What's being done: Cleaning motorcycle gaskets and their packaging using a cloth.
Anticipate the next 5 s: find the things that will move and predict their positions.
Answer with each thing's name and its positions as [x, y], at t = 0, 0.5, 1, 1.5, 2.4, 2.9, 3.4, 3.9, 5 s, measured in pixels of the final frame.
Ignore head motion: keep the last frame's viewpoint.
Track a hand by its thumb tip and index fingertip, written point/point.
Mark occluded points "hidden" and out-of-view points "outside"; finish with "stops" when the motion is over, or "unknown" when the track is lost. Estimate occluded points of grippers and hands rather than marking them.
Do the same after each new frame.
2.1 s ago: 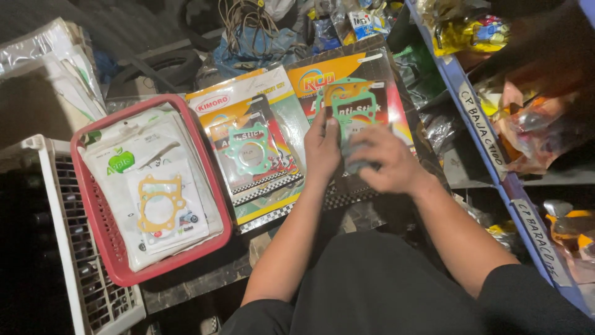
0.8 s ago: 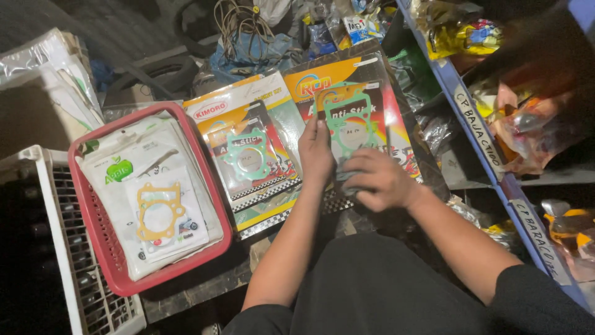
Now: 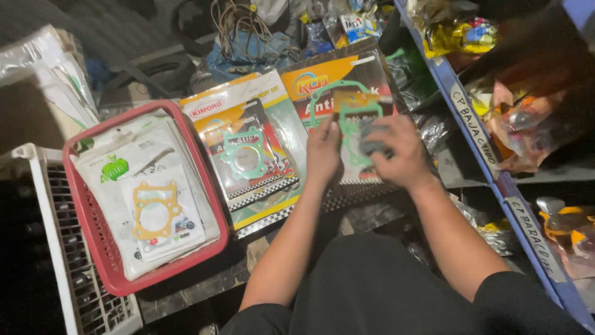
grey-blue cloth: [374, 141] [355, 153] [371, 143] [354, 148] [360, 149] [370, 141] [347, 164] [359, 136] [357, 131]
small Anti-Stick pack with green gasket: [361, 136] [367, 132] [361, 136] [364, 135] [366, 135] [370, 143] [355, 129] [360, 136] [358, 136]
left hand: [334, 128]/[337, 115] [334, 125]/[338, 112] [330, 128]/[336, 114] [335, 128]/[339, 115] [337, 126]/[343, 112] [344, 130]/[351, 119] [323, 123]/[330, 110] [334, 126]/[339, 113] [328, 127]/[335, 114]
right hand: [375, 147]/[366, 140] [354, 162]/[344, 156] [375, 152]/[367, 150] [355, 157]/[345, 152] [364, 152]/[354, 151] [371, 147]/[364, 149] [349, 171]/[341, 174] [361, 139]/[350, 138] [361, 139]/[352, 137]

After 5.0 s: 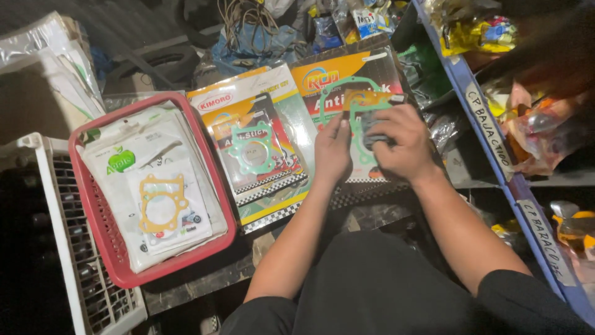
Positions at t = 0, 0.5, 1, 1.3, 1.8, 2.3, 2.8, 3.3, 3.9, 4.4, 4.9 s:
grey-blue cloth: [374, 130] [376, 134] [369, 152] [411, 122] [355, 158] [384, 118] [353, 156] [370, 123] [386, 118] [381, 143] [397, 169]
small Anti-Stick pack with green gasket: [373, 135] [372, 137] [357, 125] [362, 122] [353, 126] [354, 131] [371, 133] [361, 134] [366, 132] [355, 125] [369, 125]
left hand: [343, 125]/[350, 112] [344, 127]/[351, 115] [326, 120]/[330, 106] [338, 117]/[319, 101] [314, 118]/[342, 110] [326, 121]/[357, 118] [333, 118]/[349, 130] [333, 119]/[360, 118] [341, 117]/[366, 118] [318, 114]/[349, 107] [393, 136]/[367, 105]
right hand: [377, 138]/[368, 136] [378, 139]/[370, 142] [362, 167]/[360, 155] [402, 123]/[399, 109] [345, 171]/[345, 146] [371, 119]/[372, 106] [345, 171]/[343, 162] [361, 125]/[359, 112] [370, 109]/[371, 104] [369, 138]/[368, 131] [398, 116]/[389, 139]

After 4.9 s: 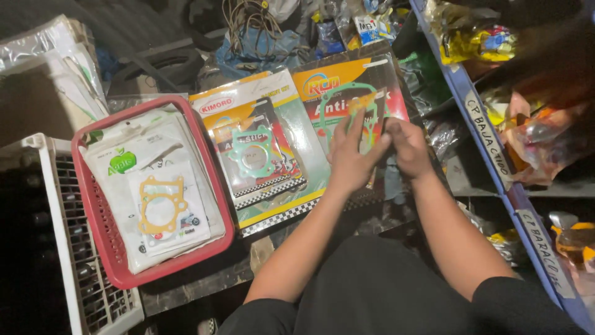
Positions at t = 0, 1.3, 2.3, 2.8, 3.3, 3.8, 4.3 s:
grey-blue cloth: [393, 172] [302, 168] [349, 156] [398, 166] [395, 164] [412, 145] [363, 132]
small Anti-Stick pack with green gasket: [366, 128] [254, 159] [247, 152] stops
small Anti-Stick pack with green gasket: hidden [359, 166] [359, 166] [359, 166] [376, 160] [372, 138] [362, 136]
left hand: [389, 139]/[363, 109] [280, 170]/[255, 151] [328, 158]/[304, 131] [366, 164]/[348, 131] [360, 161]/[351, 126] [365, 135]/[334, 105] [341, 133]/[337, 109]
right hand: [394, 120]/[385, 142] [273, 143]/[272, 142] [326, 133]/[334, 129] [377, 139]/[389, 136] [375, 141]/[389, 132] [400, 116]/[402, 112] [354, 142]/[355, 120]

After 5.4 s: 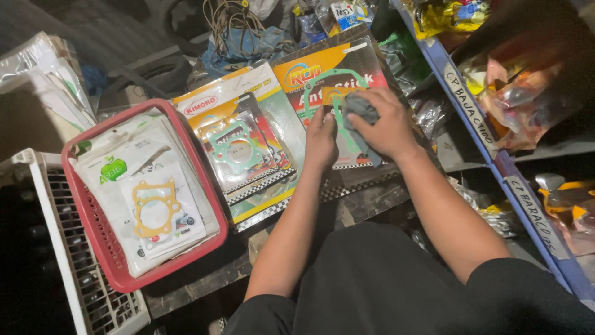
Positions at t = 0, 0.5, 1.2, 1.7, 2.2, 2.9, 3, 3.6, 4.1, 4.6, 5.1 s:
grey-blue cloth: [361, 114] [356, 133] [356, 135] [356, 112] [368, 118] [364, 108] [338, 132] [374, 122] [354, 104] [320, 118] [351, 111]
small Anti-Stick pack with green gasket: [350, 128] [349, 133] [343, 127] [349, 132] [347, 127] [342, 124] [341, 121] [334, 110] [326, 129] stops
left hand: [327, 119]/[329, 105] [332, 118]/[335, 107] [316, 118]/[318, 104] [323, 117]/[327, 102] [321, 118]/[322, 105] [316, 114]/[318, 100] [313, 112]/[316, 99] [329, 99]/[310, 85] [298, 117]/[313, 107] [298, 111]/[313, 102] [292, 116]/[313, 106]
right hand: [350, 119]/[354, 96] [342, 138]/[343, 114] [350, 141]/[345, 121] [347, 119]/[348, 99] [359, 123]/[358, 113] [358, 113]/[359, 101] [332, 137]/[328, 123] [357, 127]/[360, 101] [338, 105]/[345, 90] [321, 125]/[313, 107] [343, 116]/[344, 102]

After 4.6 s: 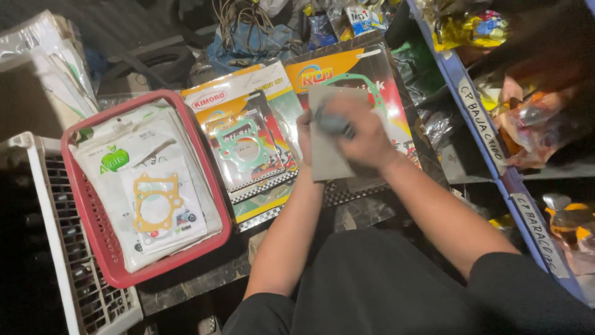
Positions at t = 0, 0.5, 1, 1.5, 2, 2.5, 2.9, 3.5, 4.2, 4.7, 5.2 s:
grey-blue cloth: [333, 122] [364, 117] [341, 156] [364, 133] [343, 139] [348, 156] [407, 103] [363, 130] [341, 138] [339, 129] [338, 136]
small Anti-Stick pack with green gasket: [338, 133] [336, 136] [348, 126] [341, 133] [346, 131] [334, 130] [358, 112] [342, 126] [334, 130] [345, 127] [336, 123]
left hand: [309, 114]/[325, 105] [301, 117]/[323, 109] [318, 105]/[347, 97] [307, 115]/[325, 103] [313, 104]/[329, 111] [299, 117]/[318, 101] [330, 108]/[313, 89] [304, 114]/[326, 99] [287, 114]/[320, 101] [302, 99]/[349, 101] [283, 110]/[320, 96]
right hand: [333, 129]/[328, 111] [356, 121]/[357, 108] [334, 164]/[330, 152] [357, 136]/[354, 128] [347, 142]/[334, 131] [349, 164]/[338, 153] [390, 104]/[410, 82] [351, 131]/[358, 114] [340, 142]/[323, 127] [336, 132]/[325, 112] [341, 148]/[326, 131]

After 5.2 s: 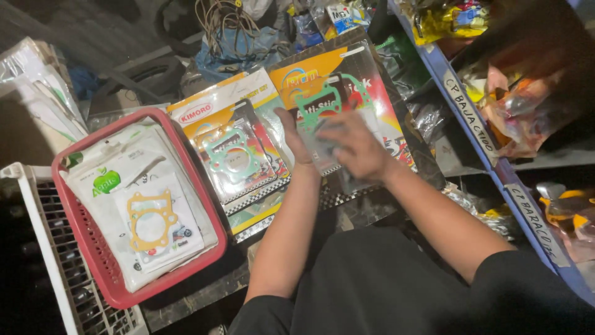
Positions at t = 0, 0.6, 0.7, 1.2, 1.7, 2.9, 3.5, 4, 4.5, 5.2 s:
grey-blue cloth: [329, 138] [333, 148] [358, 127] [346, 108] [354, 113] [383, 150] [310, 172] [285, 184] [317, 168] [387, 157]
small Anti-Stick pack with green gasket: [327, 124] [341, 127] [337, 129] [349, 132] [341, 131] [341, 113] [264, 143] [235, 157] stops
left hand: [273, 115]/[309, 97] [284, 107]/[323, 102] [282, 113]/[323, 98] [306, 107]/[346, 101] [287, 113]/[328, 97] [326, 116]/[296, 94] [289, 162]/[271, 140] [254, 169]/[242, 148] [288, 153]/[278, 132] [360, 145]/[342, 125]
right hand: [333, 150]/[316, 133] [339, 160]/[327, 162] [357, 133]/[344, 130] [354, 120]/[338, 94] [352, 121]/[343, 107] [366, 122]/[369, 111] [287, 144]/[285, 135] [258, 164]/[250, 155] [289, 147]/[290, 137] [375, 132]/[380, 125]

